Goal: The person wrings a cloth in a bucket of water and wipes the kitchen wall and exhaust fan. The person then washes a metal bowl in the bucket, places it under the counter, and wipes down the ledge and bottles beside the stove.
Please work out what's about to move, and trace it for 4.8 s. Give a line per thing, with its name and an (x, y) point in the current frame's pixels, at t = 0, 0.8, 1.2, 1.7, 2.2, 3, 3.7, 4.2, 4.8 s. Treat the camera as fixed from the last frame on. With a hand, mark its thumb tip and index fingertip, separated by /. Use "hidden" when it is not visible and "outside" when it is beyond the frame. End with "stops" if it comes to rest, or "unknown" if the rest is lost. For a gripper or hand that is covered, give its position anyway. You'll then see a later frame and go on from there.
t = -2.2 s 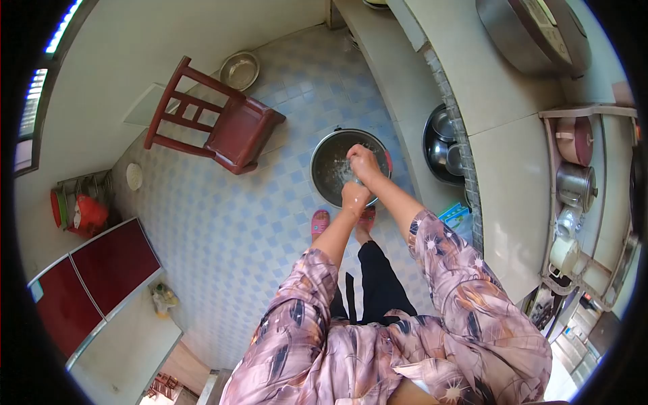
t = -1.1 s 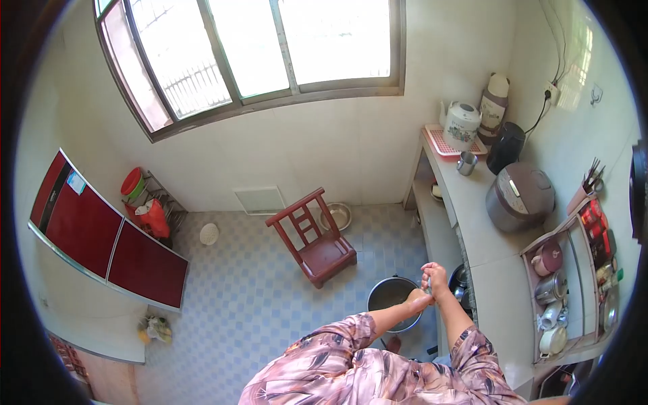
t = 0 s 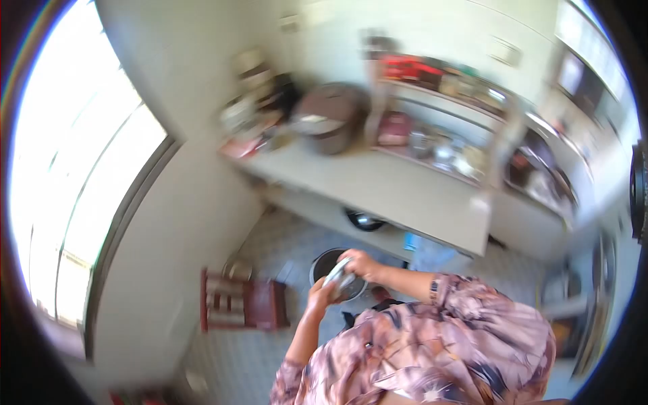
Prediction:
grey cleaning cloth: (337, 271) (445, 286) (501, 292) (530, 274) (544, 228) (539, 89) (544, 35) (552, 3) (527, 94)
left hand: (334, 283)/(337, 280) (429, 272)/(434, 275) (508, 277)/(505, 280) (539, 257)/(535, 262) (556, 221)/(553, 219) (557, 85)/(551, 69) (549, 77)/(545, 64) stops
right hand: (348, 271)/(340, 262) (460, 292)/(455, 285) (503, 300)/(495, 302) (527, 283)/(522, 279) (533, 232)/(524, 225) (539, 96)/(541, 86) (543, 28)/(544, 22) unknown

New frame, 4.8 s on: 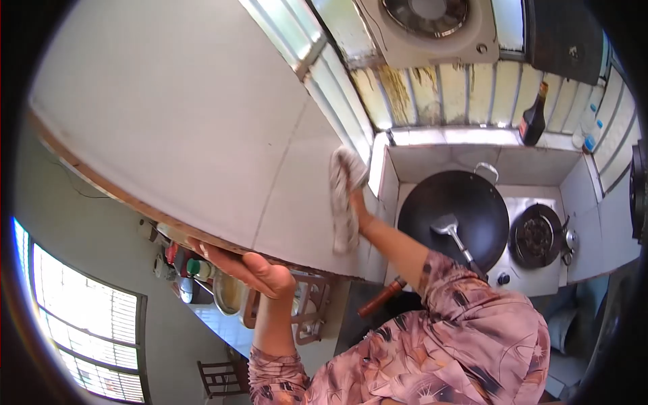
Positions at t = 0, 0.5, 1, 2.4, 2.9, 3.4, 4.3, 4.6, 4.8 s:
grey cleaning cloth: (344, 197) (361, 250) (375, 261) (355, 141) (334, 12) (360, 52) (339, 31) (351, 50) (360, 61)
left hand: (250, 257)/(197, 239) (258, 254)/(201, 233) (261, 252)/(200, 232) (257, 263)/(205, 251) (263, 267)/(218, 253) (266, 270)/(232, 248) (265, 260)/(221, 258) (270, 264)/(213, 255) (265, 267)/(215, 255)
right hand: (337, 184)/(342, 157) (363, 233)/(366, 227) (369, 272)/(372, 258) (343, 128)/(343, 128) outside (351, 56)/(345, 41) (332, 25)/(318, 16) (355, 63)/(345, 52) (366, 72)/(353, 62)

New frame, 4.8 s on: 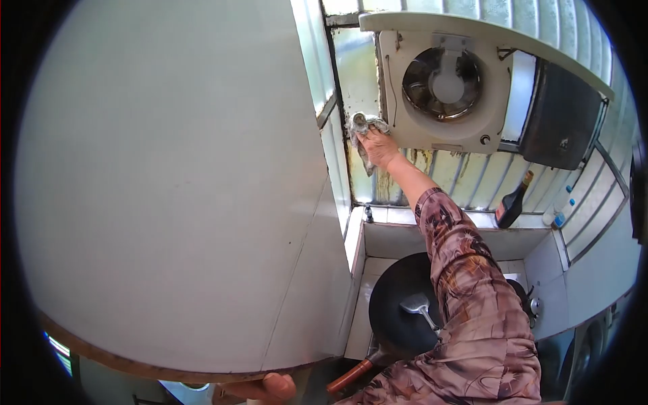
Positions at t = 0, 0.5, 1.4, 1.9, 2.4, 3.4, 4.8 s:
grey cleaning cloth: (364, 132) (412, 68) (455, 126) (412, 149) (409, 154) (375, 136) (395, 172)
left hand: (273, 381)/(205, 363) (287, 373)/(254, 381) (264, 372)/(203, 355) (264, 377)/(203, 357) (263, 380)/(202, 361) (265, 382)/(199, 364) (276, 376)/(218, 360)
right hand: (367, 145)/(357, 131) (418, 49)/(419, 34) (455, 133)/(452, 129) (409, 151)/(407, 146) (397, 158)/(397, 156) (381, 154)/(375, 147) (390, 183)/(386, 180)

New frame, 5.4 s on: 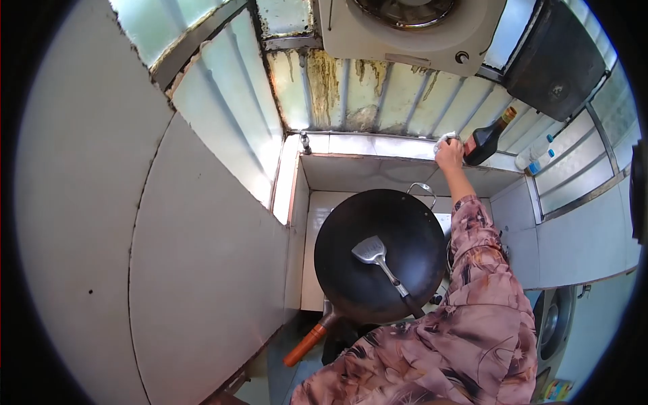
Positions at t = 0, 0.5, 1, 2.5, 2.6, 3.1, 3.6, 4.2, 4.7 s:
grey cleaning cloth: (447, 141) (331, 135) (292, 161) (428, 31) (435, 26) outside (392, 30) outside outside
left hand: outside/(142, 398) outside outside/(140, 391) outside/(124, 401) outside/(126, 398) outside/(125, 396) outside/(126, 398) stops
right hand: (440, 148)/(439, 145) (333, 142)/(331, 141) (282, 183)/(279, 172) (413, 42)/(415, 37) (416, 40)/(418, 38) outside (387, 38)/(389, 40) outside outside

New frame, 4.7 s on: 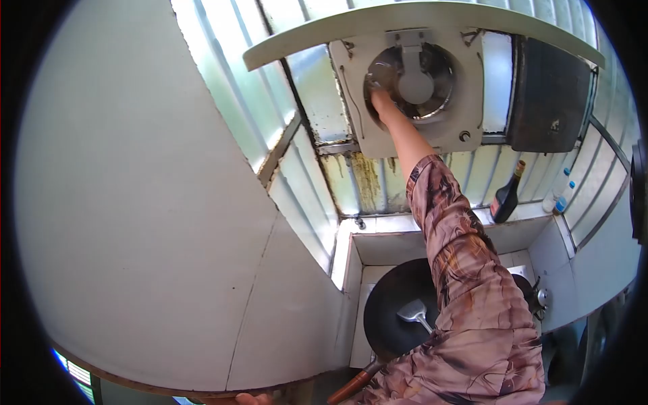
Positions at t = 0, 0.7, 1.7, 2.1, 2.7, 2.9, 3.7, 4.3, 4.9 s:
grey cleaning cloth: (377, 85) (424, 109) (398, 107) (396, 89) (444, 90) (440, 83) (410, 119) (429, 119) (432, 116)
left hand: (241, 394)/(190, 377) (244, 394)/(189, 378) (246, 393)/(197, 371) (247, 396)/(196, 377) (248, 388)/(201, 368) (251, 381)/(205, 362) (254, 375)/(208, 354) (250, 381)/(205, 360) (245, 400)/(200, 377)
right hand: (371, 83)/(365, 84) (440, 97)/(438, 91) (405, 104)/(406, 101) (378, 109)/(384, 78) (440, 89)/(437, 74) (428, 65)/(423, 54) (410, 113)/(412, 110) (424, 125)/(426, 122) (440, 106)/(432, 102)

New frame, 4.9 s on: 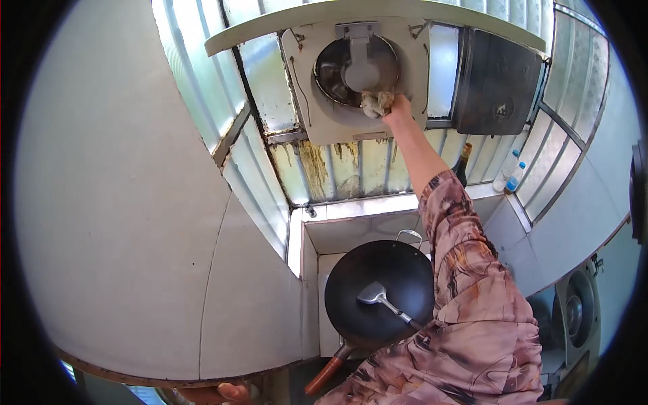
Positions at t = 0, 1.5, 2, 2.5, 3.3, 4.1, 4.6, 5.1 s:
grey cleaning cloth: (378, 103) (370, 114) (420, 61) (426, 42) (413, 134) (362, 175) (410, 198) (349, 202)
right hand: (385, 94)/(378, 90) (376, 114)/(374, 103) (421, 69)/(419, 59) (436, 46)/(431, 33) (413, 130)/(419, 130) (374, 172)/(370, 167) (412, 199)/(411, 196) (344, 208)/(344, 205)

